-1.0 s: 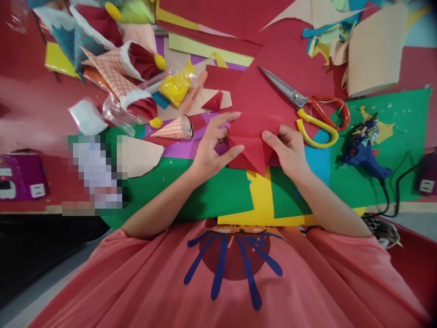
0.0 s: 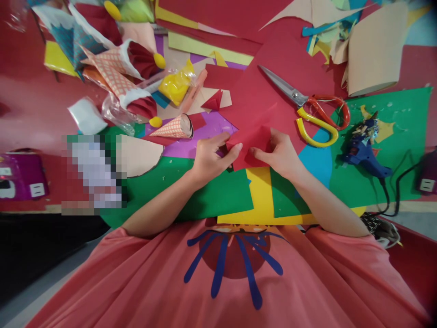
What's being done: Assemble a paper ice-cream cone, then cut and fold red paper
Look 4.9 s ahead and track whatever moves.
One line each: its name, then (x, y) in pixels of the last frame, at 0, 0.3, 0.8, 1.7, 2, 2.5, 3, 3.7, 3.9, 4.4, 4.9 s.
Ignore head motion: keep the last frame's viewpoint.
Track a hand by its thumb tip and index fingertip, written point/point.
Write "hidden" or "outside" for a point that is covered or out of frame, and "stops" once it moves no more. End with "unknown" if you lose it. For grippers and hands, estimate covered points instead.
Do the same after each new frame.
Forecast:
small creased red paper sheet: (249, 141) (240, 136) (240, 134) (247, 151) (247, 152) (246, 149) (241, 146) (244, 156) stops
scissors with red and yellow handles: (305, 104) (305, 104) (305, 104) (305, 104) (305, 104) (302, 100) (342, 122) (317, 159) (314, 158) stops
left hand: (241, 145)/(228, 154) (233, 133)/(222, 145) (229, 129)/(229, 135) (245, 150)/(243, 122) (243, 150)/(244, 123) (238, 149)/(241, 119) (234, 144)/(233, 114) (236, 153)/(240, 124) (238, 154)/(244, 126) stops
right hand: (246, 149)/(250, 140) (253, 148)/(261, 140) (271, 131)/(270, 130) (293, 128)/(285, 108) (301, 135)/(296, 101) (307, 119)/(305, 90) (332, 147)/(341, 119) (311, 178)/(311, 149) (308, 178)/(307, 149) stops

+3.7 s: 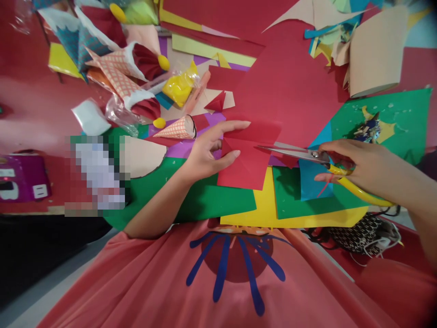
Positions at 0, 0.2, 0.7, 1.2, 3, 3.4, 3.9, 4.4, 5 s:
scissors with red and yellow handles: (322, 159) (319, 159) (319, 159) (317, 159) (322, 160) (313, 160) (312, 160) (309, 161) (303, 161)
left hand: (240, 153)/(245, 125) (242, 155)/(248, 127) (242, 155)/(249, 126) (243, 156)/(250, 128) (245, 156)/(252, 126) (247, 159)/(254, 128) (247, 159)/(256, 129) stops
right hand: (314, 178)/(314, 150) (312, 179)/(310, 150) (312, 178)/(310, 149) (310, 178)/(308, 150) (315, 179)/(312, 156) (309, 177)/(302, 154) (309, 178)/(301, 156) (304, 180)/(299, 154) (299, 179)/(294, 154)

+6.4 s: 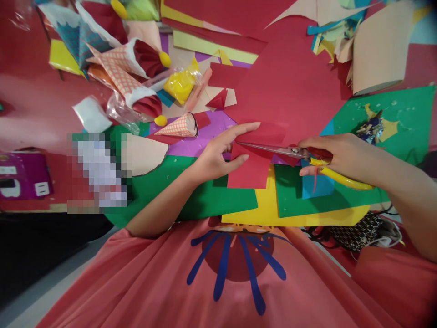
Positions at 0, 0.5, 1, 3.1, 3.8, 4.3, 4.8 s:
small creased red paper sheet: (253, 158) (254, 159) (252, 157) (252, 166) (246, 168) (249, 136) (248, 111)
scissors with red and yellow handles: (304, 154) (300, 156) (301, 151) (314, 111) stops
right hand: (296, 173)/(293, 152) (293, 173)/(290, 152) (295, 168)/(294, 149) (248, 143)/(251, 146) (261, 130)/(263, 134) (264, 132)/(274, 102) (271, 126)/(275, 113)

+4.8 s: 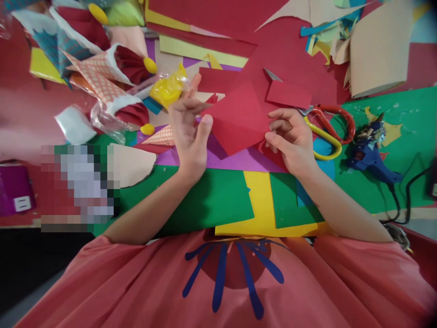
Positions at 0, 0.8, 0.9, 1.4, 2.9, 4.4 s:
small creased red paper sheet: (237, 118) (257, 132) (251, 136) (240, 144) (232, 146) (238, 147)
left hand: (214, 120)/(193, 105) (255, 173)/(254, 121) (257, 172)/(254, 124) (256, 159)/(251, 136) (249, 151)/(238, 135) (252, 150)/(243, 138)
right hand: (263, 134)/(268, 120) (268, 145)/(270, 142) (262, 151)/(263, 146) (257, 153)/(259, 147) (254, 146)/(254, 152) (253, 147)/(258, 152)

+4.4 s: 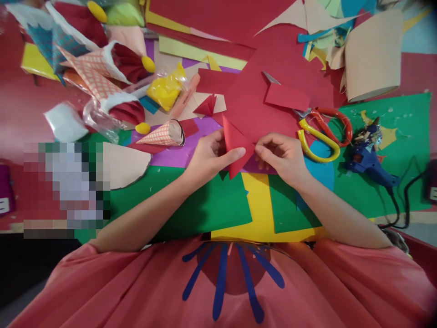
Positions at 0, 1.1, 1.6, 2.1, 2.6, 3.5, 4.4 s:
small creased red paper sheet: (236, 148) (246, 137) (245, 138) (245, 140) (243, 141) (241, 150) (240, 153)
left hand: (251, 150)/(241, 138) (239, 140)/(230, 145) (237, 138)/(229, 144) (239, 133)/(227, 140) (239, 133)/(226, 141) (239, 131)/(225, 142) (232, 129)/(224, 135)
right hand: (252, 147)/(257, 153) (261, 137)/(266, 143) (260, 137)/(266, 144) (260, 137)/(265, 145) (259, 140)/(265, 146) (257, 145)/(264, 151) (254, 149)/(262, 153)

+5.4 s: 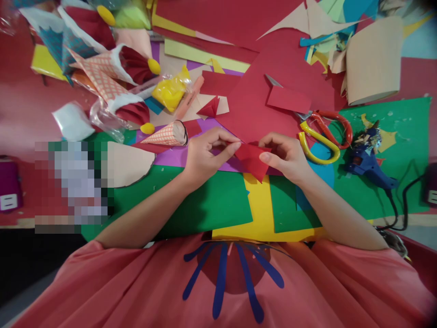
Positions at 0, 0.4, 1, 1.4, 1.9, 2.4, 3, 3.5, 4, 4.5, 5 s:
small creased red paper sheet: (252, 159) (253, 159) (255, 160) (254, 158) (253, 157) (254, 157) (253, 157) (254, 156) (253, 151) (245, 141) (243, 139)
left hand: (241, 144)/(235, 144) (240, 143)/(236, 145) (240, 143)/(235, 143) (245, 142)/(235, 144) (241, 142)/(238, 137) (239, 140)/(238, 139) (234, 129)/(228, 129) (234, 130)/(226, 145) (251, 151)/(234, 160) (241, 141)/(225, 152) (246, 139)/(217, 152)
right hand: (258, 154)/(260, 155) (251, 149)/(256, 155) (252, 148)/(258, 156) (256, 145)/(260, 154) (255, 146)/(259, 155) (255, 147)/(258, 155) (254, 147)/(258, 155) (255, 147)/(259, 154) (265, 139)/(262, 150) (265, 139)/(268, 149) (262, 140)/(266, 149)

